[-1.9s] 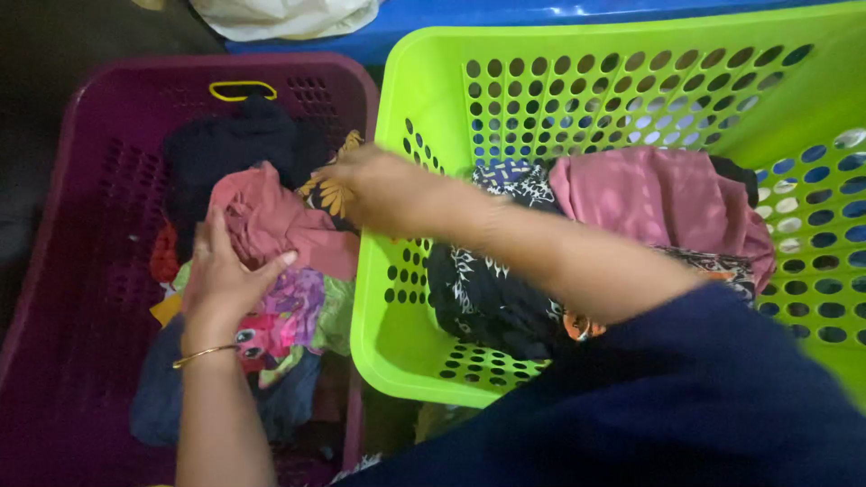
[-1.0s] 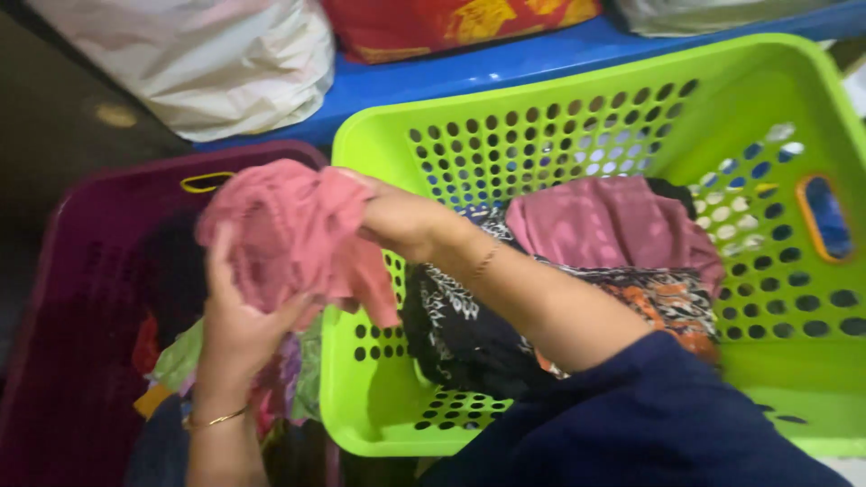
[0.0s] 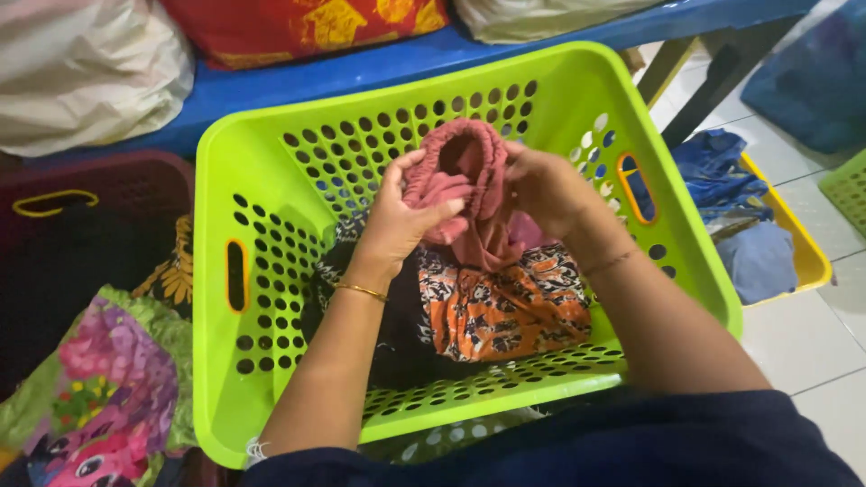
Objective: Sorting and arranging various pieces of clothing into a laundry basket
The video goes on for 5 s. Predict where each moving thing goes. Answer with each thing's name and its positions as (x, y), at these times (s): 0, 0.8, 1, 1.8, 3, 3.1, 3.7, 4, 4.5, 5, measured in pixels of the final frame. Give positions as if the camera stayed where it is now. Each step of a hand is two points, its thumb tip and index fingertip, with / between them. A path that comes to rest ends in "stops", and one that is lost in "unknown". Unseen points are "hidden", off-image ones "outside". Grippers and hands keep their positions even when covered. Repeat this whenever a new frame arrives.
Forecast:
salmon pink shorts: (464, 189) (450, 177) (449, 214) (480, 213) (461, 248) (467, 231) (458, 180) (439, 219) (485, 202) (456, 238)
left hand: (459, 202)/(422, 156) (338, 161)/(336, 149) (380, 176)/(375, 165) (451, 208)/(445, 189) (459, 216)/(446, 189) (441, 192)/(441, 182) (358, 148)/(367, 157) (415, 163)/(430, 163) (449, 229)/(448, 224) (428, 174)/(435, 174)
right hand: (499, 177)/(464, 147) (532, 100)/(522, 80) (483, 160)/(489, 142) (498, 150)/(487, 142) (466, 186)/(455, 184) (482, 164)/(462, 153) (558, 89)/(559, 78) (471, 159)/(469, 134) (533, 112)/(526, 112) (440, 198)/(447, 176)

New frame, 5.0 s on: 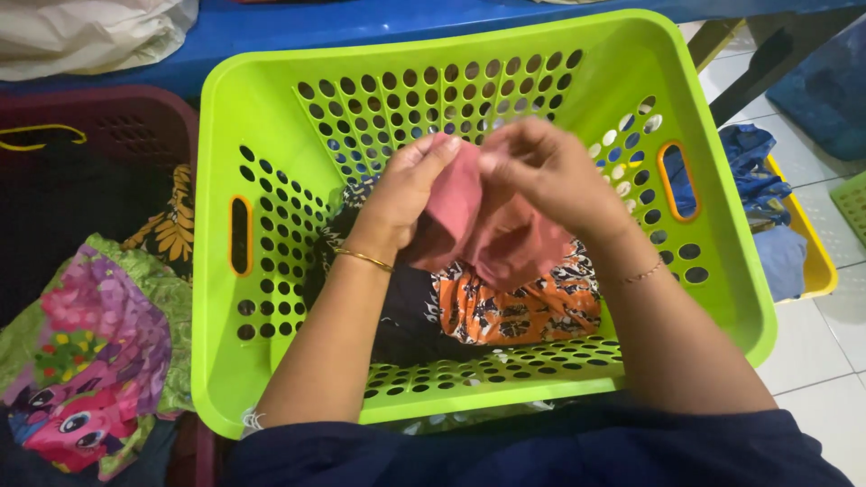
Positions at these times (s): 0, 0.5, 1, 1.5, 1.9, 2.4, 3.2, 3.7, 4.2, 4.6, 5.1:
salmon pink shorts: (484, 219) (498, 223) (500, 219) (503, 217) (504, 209) (498, 213) (510, 205) (506, 198) (502, 196) (504, 201) (511, 224)
left hand: (462, 145)/(467, 146) (466, 173)/(465, 120) (486, 167)/(485, 129) (489, 168)/(493, 159) (470, 156)/(482, 153) (465, 140)/(478, 141) (491, 165)/(488, 152) (464, 148)/(472, 149) (460, 145)/(466, 140) (463, 149)/(469, 144) (501, 179)/(470, 141)
right hand: (473, 173)/(482, 150) (479, 185)/(482, 163) (487, 163)/(487, 167) (495, 126)/(498, 156) (513, 119)/(522, 144) (488, 145)/(496, 163) (545, 118)/(537, 111) (549, 110)/(542, 108) (542, 117)/(535, 115) (530, 121)/(526, 123) (494, 149)/(494, 129)

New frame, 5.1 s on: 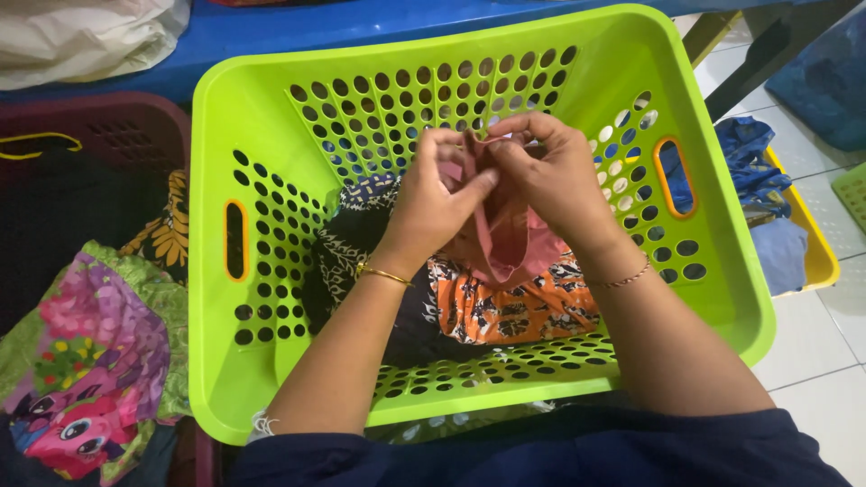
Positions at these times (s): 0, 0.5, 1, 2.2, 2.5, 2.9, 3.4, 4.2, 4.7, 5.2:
salmon pink shorts: (505, 223) (498, 228) (496, 232) (480, 184) (479, 186) (475, 190) (519, 199) (462, 173) (471, 191) (469, 235)
left hand: (494, 178)/(462, 141) (484, 161)/(475, 152) (480, 161)/(481, 143) (333, 113)/(336, 107) (336, 113)/(338, 107) (330, 112)/(332, 105) (502, 173)/(481, 172) (414, 139)/(388, 151) (429, 147)/(407, 155) (509, 191)/(500, 192)
right hand: (486, 149)/(486, 129) (494, 138)/(492, 121) (474, 150)/(473, 135) (538, 146)/(525, 160) (529, 161)/(499, 160) (506, 179)/(501, 179) (540, 110)/(548, 107) (608, 85)/(609, 42) (558, 94)/(561, 91) (476, 154)/(476, 150)

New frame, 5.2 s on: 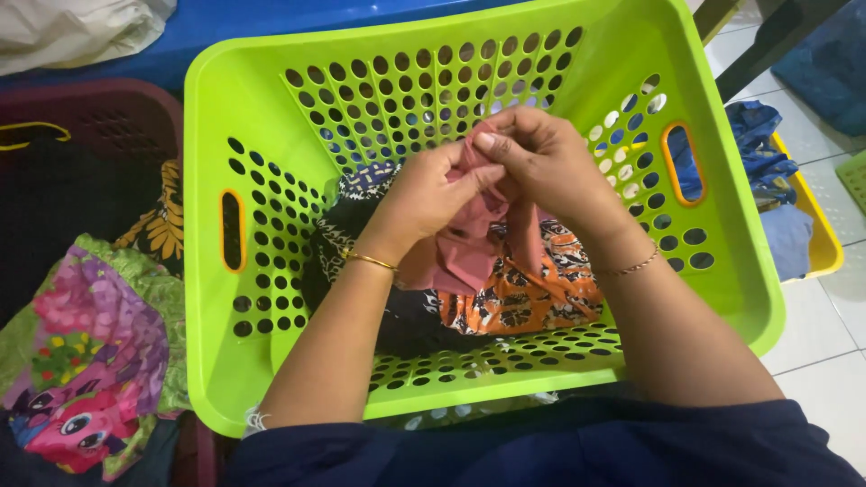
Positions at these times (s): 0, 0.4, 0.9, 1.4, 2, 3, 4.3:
salmon pink shorts: (471, 223) (462, 200) (449, 205) (446, 193) (448, 185) (464, 185) (488, 170)
left hand: (512, 178)/(503, 178) (464, 115)/(486, 134) (465, 137)/(439, 120) (420, 118)/(417, 105) (427, 124)/(404, 106) (430, 125)/(416, 92) (440, 131)/(442, 145)
right hand: (479, 139)/(478, 135) (467, 161)/(471, 149) (463, 159)/(463, 158) (486, 161)/(487, 147) (515, 118)/(519, 97) (538, 88)/(553, 69) (559, 78)/(555, 82)

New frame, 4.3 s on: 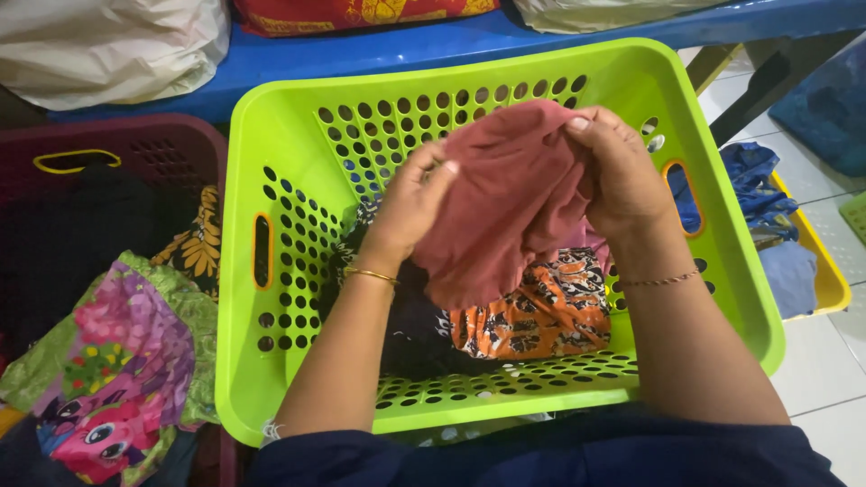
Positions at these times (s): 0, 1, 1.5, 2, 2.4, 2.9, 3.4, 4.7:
salmon pink shorts: (501, 200) (502, 224) (481, 234) (473, 236) (480, 229) (487, 228) (487, 231) (489, 248)
left hand: (458, 165)/(459, 178) (478, 211)/(478, 192) (397, 156)/(415, 140) (405, 141)/(413, 126) (418, 175)/(430, 174) (437, 195)/(423, 192) (420, 197)/(413, 192) (462, 195)/(462, 190)
right hand: (565, 121)/(562, 125) (547, 133)/(540, 134) (514, 171)/(519, 181) (492, 210)/(493, 219) (557, 163)/(553, 132) (562, 142)/(549, 132) (534, 185)/(531, 138) (487, 203)/(502, 142)

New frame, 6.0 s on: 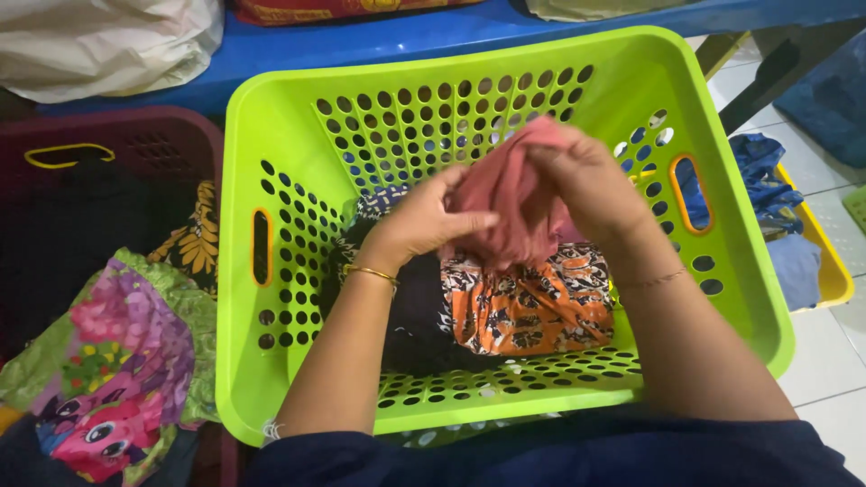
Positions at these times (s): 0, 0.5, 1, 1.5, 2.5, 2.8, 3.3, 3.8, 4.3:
salmon pink shorts: (511, 200) (487, 214) (489, 241) (494, 225) (490, 237) (494, 235) (498, 173) (462, 250) (485, 224)
left hand: (500, 227)/(491, 186) (438, 133)/(441, 135) (509, 202)/(492, 160) (476, 181)/(475, 179) (473, 161)/(474, 201) (508, 196)/(489, 165) (435, 136)/(436, 129) (491, 197)/(500, 177) (454, 191)/(465, 166)
right hand: (518, 156)/(515, 154) (526, 147)/(548, 110) (492, 204)/(483, 175) (528, 168)/(512, 151) (496, 171)/(488, 196) (490, 172)/(488, 174) (564, 114)/(569, 114) (480, 208)/(467, 166) (514, 156)/(517, 134)

